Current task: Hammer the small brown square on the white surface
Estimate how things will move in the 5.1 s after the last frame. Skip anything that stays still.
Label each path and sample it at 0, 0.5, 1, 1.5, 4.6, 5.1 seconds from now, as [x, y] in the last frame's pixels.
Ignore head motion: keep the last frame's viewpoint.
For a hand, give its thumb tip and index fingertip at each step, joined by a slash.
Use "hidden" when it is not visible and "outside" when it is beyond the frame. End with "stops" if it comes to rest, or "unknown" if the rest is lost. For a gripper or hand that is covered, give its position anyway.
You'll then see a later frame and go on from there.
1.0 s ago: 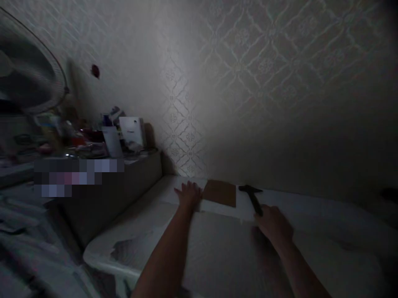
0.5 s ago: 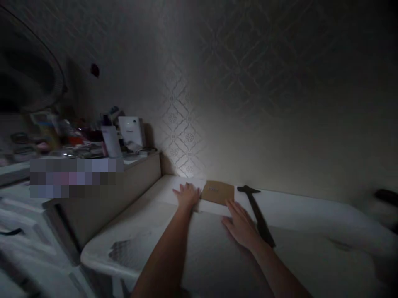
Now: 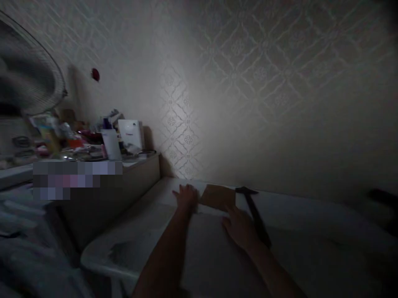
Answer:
small brown square: [218, 198] [219, 200] [218, 203] [220, 206] [224, 207] [224, 206]
left hand: [195, 191]/[194, 187] [194, 191]/[193, 189] [195, 189]/[196, 190] [197, 192]/[199, 194] [224, 201]/[225, 204] [227, 203]/[226, 203]
right hand: [224, 216]/[225, 208] [223, 217]/[222, 208] [228, 218]/[222, 215] [232, 215]/[228, 218] stops

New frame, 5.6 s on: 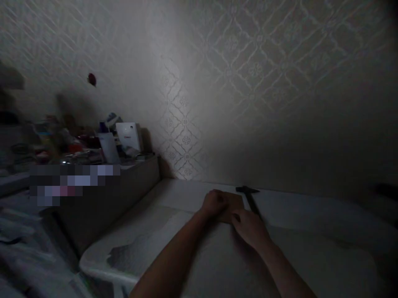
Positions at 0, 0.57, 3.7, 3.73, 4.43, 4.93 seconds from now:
hammer with dark head: [254, 208] [254, 208] [230, 204] stops
small brown square: [226, 206] [226, 206] [212, 194] stops
left hand: [226, 203]/[227, 204] [226, 204]/[226, 202] [214, 203]/[203, 188] stops
right hand: [234, 216]/[231, 217] [234, 215]/[231, 216] [228, 216]/[224, 203] stops

